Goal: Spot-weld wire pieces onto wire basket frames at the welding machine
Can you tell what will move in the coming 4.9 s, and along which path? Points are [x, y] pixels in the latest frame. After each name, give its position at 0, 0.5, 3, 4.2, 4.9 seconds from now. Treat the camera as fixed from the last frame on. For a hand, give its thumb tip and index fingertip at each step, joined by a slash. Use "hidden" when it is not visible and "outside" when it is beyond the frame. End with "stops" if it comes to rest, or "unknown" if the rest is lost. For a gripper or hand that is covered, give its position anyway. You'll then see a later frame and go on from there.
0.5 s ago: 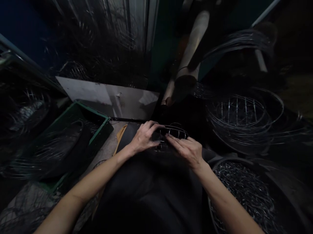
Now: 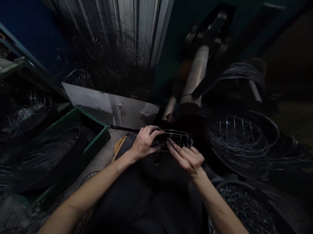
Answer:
oval wire basket frame: [172, 140] [174, 132] [161, 153] [167, 145] [172, 137]
short wire piece: [171, 136] [172, 127] hidden hidden hidden
short wire piece: hidden hidden [198, 185] [167, 139] [168, 133]
left hand: [159, 145]/[164, 132] [160, 136]/[165, 123] [148, 151]/[153, 139] [155, 148]/[162, 134] [156, 141]/[163, 128]
right hand: [173, 148]/[167, 143] [173, 138]/[167, 132] [202, 196]/[206, 186] [172, 149]/[164, 145] [172, 144]/[165, 141]

